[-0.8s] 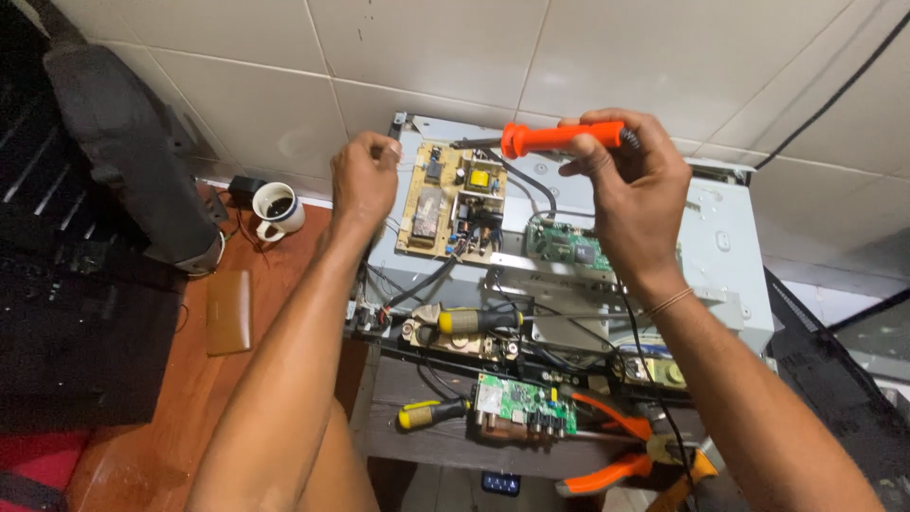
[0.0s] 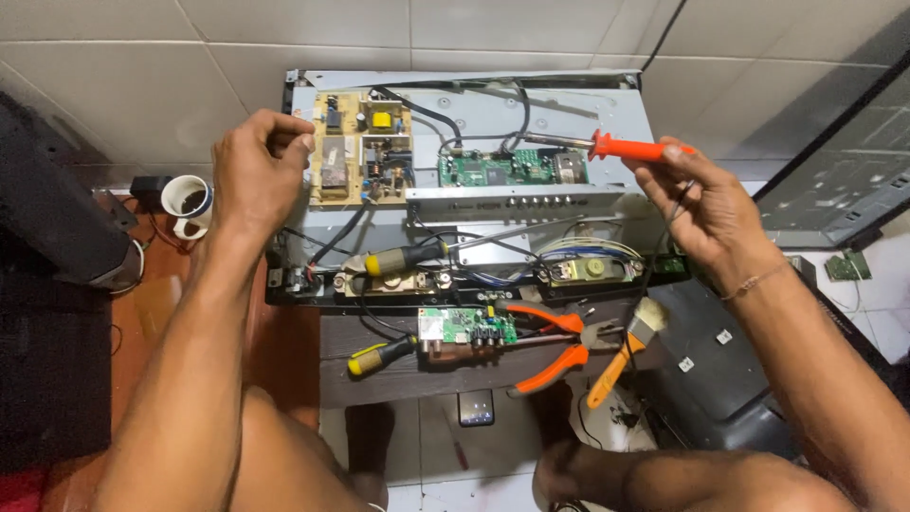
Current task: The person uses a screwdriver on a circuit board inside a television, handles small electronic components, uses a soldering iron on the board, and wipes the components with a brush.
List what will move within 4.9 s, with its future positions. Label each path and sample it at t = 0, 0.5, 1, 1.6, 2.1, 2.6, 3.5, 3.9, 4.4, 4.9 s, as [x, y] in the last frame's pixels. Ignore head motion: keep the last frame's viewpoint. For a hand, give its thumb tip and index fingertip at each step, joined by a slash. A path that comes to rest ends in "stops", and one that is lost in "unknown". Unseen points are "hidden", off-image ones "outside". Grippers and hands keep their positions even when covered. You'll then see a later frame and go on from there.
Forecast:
orange soldering iron: [614, 146] [613, 159] [660, 165] [632, 192] [626, 195] [628, 202] stops
orange-handled paintbrush: [626, 353] [626, 353] [626, 353] [626, 353] [626, 353] [626, 353] [616, 329] [609, 329] [596, 331] [584, 336]
left hand: [306, 139]/[310, 134] [348, 170]/[355, 160] [340, 178]/[347, 169] [339, 186]/[344, 179] [346, 184]/[348, 177] [405, 204]/[401, 197] [396, 224]/[396, 206] [354, 210]/[356, 194] [388, 228]/[388, 216] [438, 274]/[440, 269]
right hand: [666, 151]/[667, 146] [662, 160]/[661, 153] [705, 179]/[708, 177] [654, 229]/[673, 222] [630, 231]/[651, 207] [653, 204]/[670, 191] [595, 359]/[612, 330] [591, 357]/[608, 322] [593, 336]/[617, 331] [566, 323]/[584, 312]

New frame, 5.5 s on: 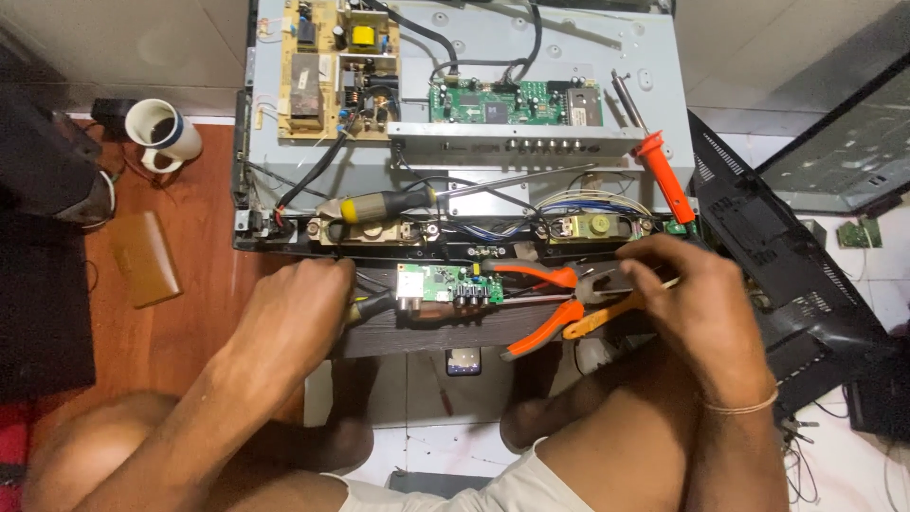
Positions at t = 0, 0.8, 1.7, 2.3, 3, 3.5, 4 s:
orange-handled paintbrush: [611, 311] [611, 311] [595, 324] hidden outside outside hidden
left hand: [316, 302]/[327, 307] [336, 250]/[329, 238] [362, 251]/[346, 251] [337, 183]/[322, 189] [293, 91]/[269, 79] [301, 95]/[283, 88] [318, 33]/[309, 28]
right hand: [627, 269]/[623, 258] [697, 254]/[696, 251] [642, 319]/[642, 307] [677, 223]/[685, 203] outside outside unknown

